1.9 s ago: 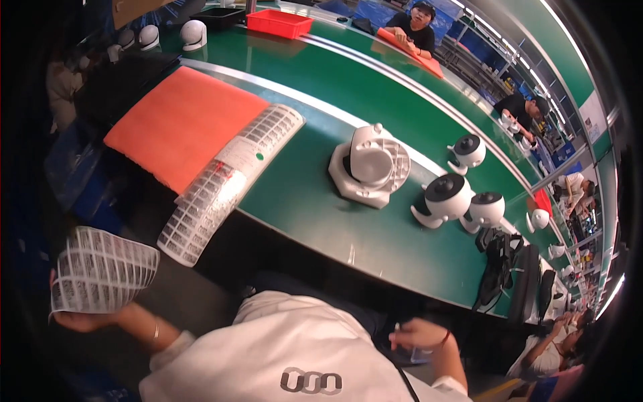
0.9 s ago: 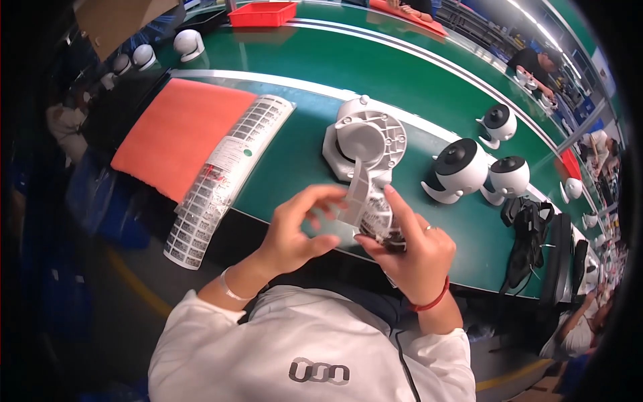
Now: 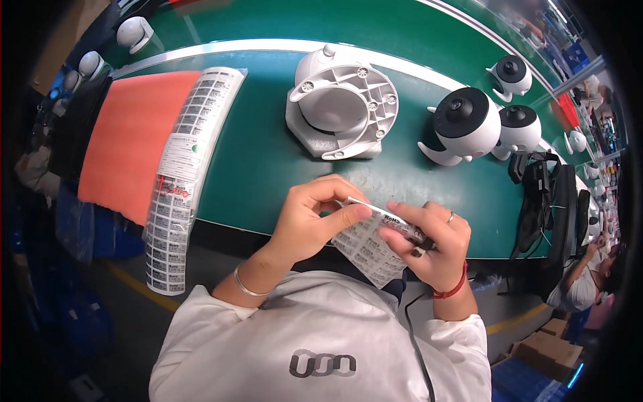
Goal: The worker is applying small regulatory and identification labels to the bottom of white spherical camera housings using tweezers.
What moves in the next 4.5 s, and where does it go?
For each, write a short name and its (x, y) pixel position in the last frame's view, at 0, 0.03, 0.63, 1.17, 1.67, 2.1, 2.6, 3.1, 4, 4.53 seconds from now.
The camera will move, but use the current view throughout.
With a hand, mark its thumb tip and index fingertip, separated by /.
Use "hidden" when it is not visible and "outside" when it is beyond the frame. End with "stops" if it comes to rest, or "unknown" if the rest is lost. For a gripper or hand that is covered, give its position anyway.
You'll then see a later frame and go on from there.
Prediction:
sheet of RoHS labels: (374, 241) (373, 241) (372, 235) (367, 242) (360, 240) (351, 223) (353, 223) (354, 223) (351, 218) (349, 214)
black tweezers: (422, 244) (423, 240) (473, 203) (431, 242) (436, 210) (415, 180) (421, 183) (420, 172) (426, 204) (430, 164)
left hand: (367, 214)/(370, 196) (365, 212)/(367, 199) (356, 195)/(355, 192) (365, 209)/(362, 202) (345, 223)/(347, 189) (333, 220)/(333, 196) (334, 223)/(335, 199) (334, 223)/(335, 198) (343, 209)/(334, 157) (339, 207)/(330, 157)
right hand: (388, 230)/(401, 209) (393, 225)/(404, 208) (445, 206)/(452, 182) (395, 238)/(404, 223) (411, 201)/(414, 188) (398, 177)/(388, 162) (406, 178)/(396, 166) (402, 167)/(392, 157) (411, 193)/(407, 182) (410, 164)/(401, 159)

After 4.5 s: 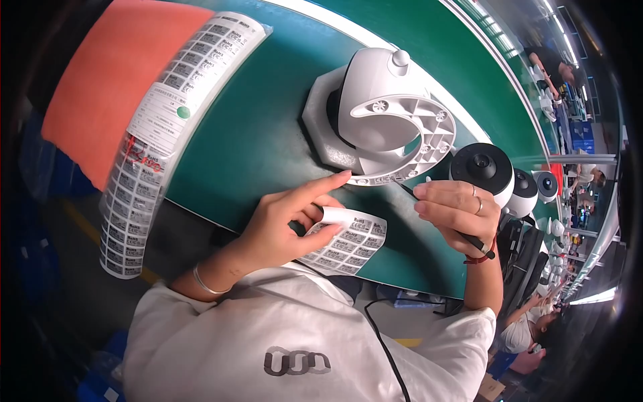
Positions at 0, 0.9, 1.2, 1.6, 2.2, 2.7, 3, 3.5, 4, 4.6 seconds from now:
sheet of RoHS labels: (347, 241) (347, 239) (346, 241) (346, 245) (344, 246) (339, 239) (305, 214) (306, 214) (303, 223) (326, 237)
black tweezers: (447, 221) (445, 202) (449, 191) (404, 214) (461, 99) (412, 24) (355, 25) outside (447, 121) (412, 254)
white spherical camera housing: (392, 113) (394, 113) (394, 112) (392, 114) (409, 106) (455, 31) (461, 38) stops
white spherical camera housing: outside outside outside outside outside outside outside outside (407, 99) (393, 108)
left hand: (335, 228)/(345, 173) (332, 228)/(346, 175) (335, 229)/(350, 177) (337, 231)/(350, 173) (338, 233)/(349, 206) (321, 229)/(330, 205) (290, 213)/(293, 183) (292, 208)/(296, 184) (293, 196)/(299, 178) (308, 187)/(310, 169)
right hand: (425, 210)/(422, 206) (421, 200)/(422, 193) (424, 194)/(424, 177) (403, 214)/(409, 205) (444, 115)/(447, 89) (425, 26)/(428, 33) (350, 22)/(356, 12) outside (428, 136)/(434, 121) (370, 232)/(408, 194)

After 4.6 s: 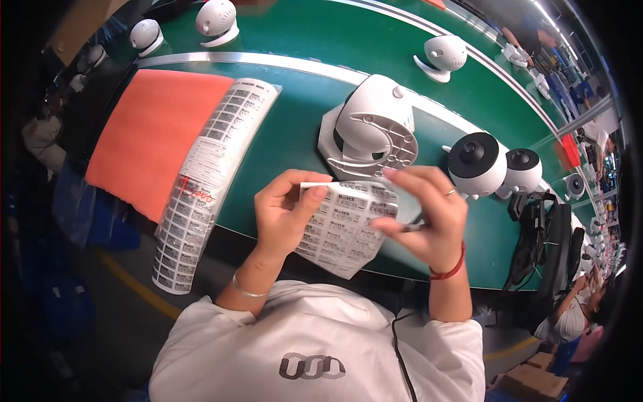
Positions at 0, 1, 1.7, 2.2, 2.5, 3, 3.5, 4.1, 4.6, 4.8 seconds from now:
sheet of RoHS labels: (344, 226) (346, 237) (345, 237) (349, 238) (349, 240) (343, 243) (350, 245) (329, 242) stops
black tweezers: (412, 224) (450, 222) (410, 245) (410, 253) (420, 248) (407, 238) (422, 223) (527, 217) (338, 6) (342, 3)
white spherical camera housing: (216, 20) (216, 20) (216, 20) (216, 20) (216, 20) (216, 20) (216, 20) (216, 20) (216, 20) (326, 27)
left hand: (323, 189)/(324, 178) (345, 208)/(346, 202) (347, 220)/(348, 209) (352, 226)/(354, 220) (348, 226)/(346, 217) (341, 223)/(342, 217) (352, 227)/(346, 224) (323, 220)/(318, 214) (323, 227)/(317, 220) (325, 225)/(321, 219)
right hand: (375, 214)/(394, 177) (443, 208)/(431, 208) (383, 249)/(396, 226) (382, 251)/(392, 236) (386, 241)/(395, 228) (373, 235)/(382, 213) (383, 201)/(406, 177) (470, 160)/(470, 139) (329, 32)/outside (331, 33)/(347, 1)

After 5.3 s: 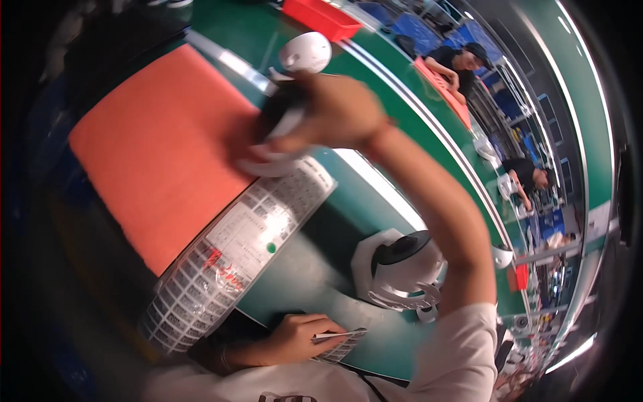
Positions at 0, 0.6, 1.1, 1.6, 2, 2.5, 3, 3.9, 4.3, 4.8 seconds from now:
sheet of RoHS labels: (342, 344) (348, 344) (351, 343) (341, 342) (342, 338) (376, 358) (373, 357) (332, 345) stops
black tweezers: (383, 85) (333, 50) (282, 35) (205, 25) (520, 293) (437, 370) (446, 363) (388, 348) (385, 339) (386, 307)
white spherical camera housing: (279, 131) (216, 118) stops
white spherical camera housing: (304, 54) (313, 71) (257, 47) (171, 76) (185, 76) stops
left hand: (342, 339)/(341, 333) (346, 342)/(347, 336) (346, 345)/(350, 337) (342, 337)/(344, 327) (344, 316)/(344, 309) (392, 343)/(398, 333) (385, 350)/(389, 338) (336, 339)/(342, 327) stops
right hand: (288, 148)/(301, 92) (308, 75)/(338, 45) (245, 53)/(269, 15) (189, 60)/(216, 27) (565, 258)/(513, 268) (416, 368)/(436, 355) (423, 363)/(429, 358) (385, 335)/(388, 330) (383, 324)/(387, 319) (382, 319)/(392, 314)

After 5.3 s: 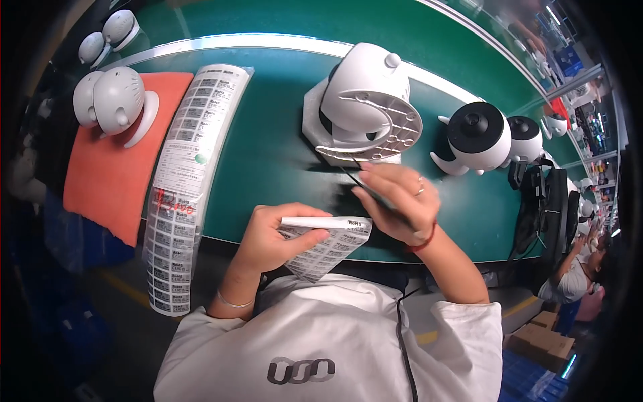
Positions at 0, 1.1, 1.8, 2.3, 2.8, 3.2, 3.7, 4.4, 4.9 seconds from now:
sheet of RoHS labels: (327, 244) (328, 239) (342, 225) (378, 233) (372, 234) (371, 237) (368, 233) (363, 231) (368, 248)
black tweezers: (377, 193) (354, 30) (439, 185) (512, 142) (469, 108) (429, 220) (448, 218) (474, 216) (460, 200)
white spherical camera housing: (370, 100) (388, 5) (529, 101) stops
white spherical camera housing: (477, 137) (477, 137) (472, 138) (497, 122) (419, 113) (423, 116) stops
white foam ring holder: (346, 123) (346, 123) (354, 119) (397, 125) (387, 126) stops
left hand: (325, 233)/(326, 216) (328, 231)/(328, 203) (350, 192)/(341, 184) (389, 202)/(379, 193) (369, 209)/(367, 197) (375, 211)/(371, 204) (370, 203)/(366, 195) (363, 206)/(360, 193) (366, 236)/(372, 227)
right hand: (366, 189)/(370, 177) (366, 30)/(371, 29) (453, 192)/(454, 167) (498, 144)/(505, 140) (444, 122)/(458, 109) (406, 216)/(408, 204) (431, 195)/(426, 197) (441, 223)/(449, 196) (436, 213)/(432, 211)

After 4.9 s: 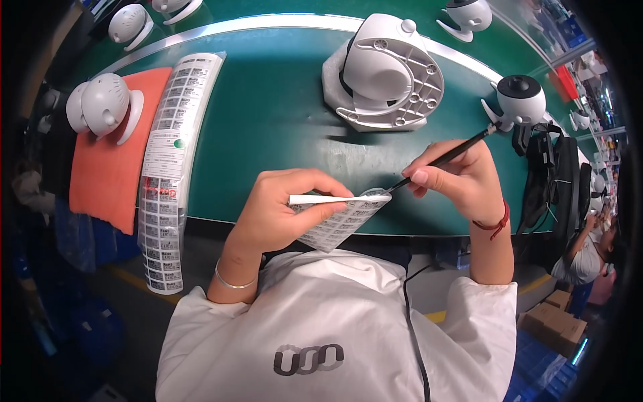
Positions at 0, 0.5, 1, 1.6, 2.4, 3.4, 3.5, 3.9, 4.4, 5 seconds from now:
black tweezers: (442, 160) (449, 188) (448, 178) (431, 196) (441, 205) (399, 177) (400, 177) (402, 136) (468, 136) (447, 9)
white spherical camera housing: (390, 72) (390, 72) (390, 72) (390, 72) (390, 72) (390, 72) (390, 72) (390, 72) (390, 72) outside
left hand: (338, 204)/(343, 194) (336, 214)/(341, 205) (336, 218)/(340, 209) (332, 211)/(334, 200) (330, 222)/(334, 214) (326, 218)/(327, 207) unknown
right hand: (413, 175)/(410, 173) (413, 212)/(412, 189) (413, 189)/(414, 186) (393, 210)/(394, 196) (410, 187)/(420, 178) (383, 152)/(388, 140) (383, 154)/(389, 140) (399, 140)/(404, 128) (433, 137)/(430, 129) (429, 29)/(436, 20)

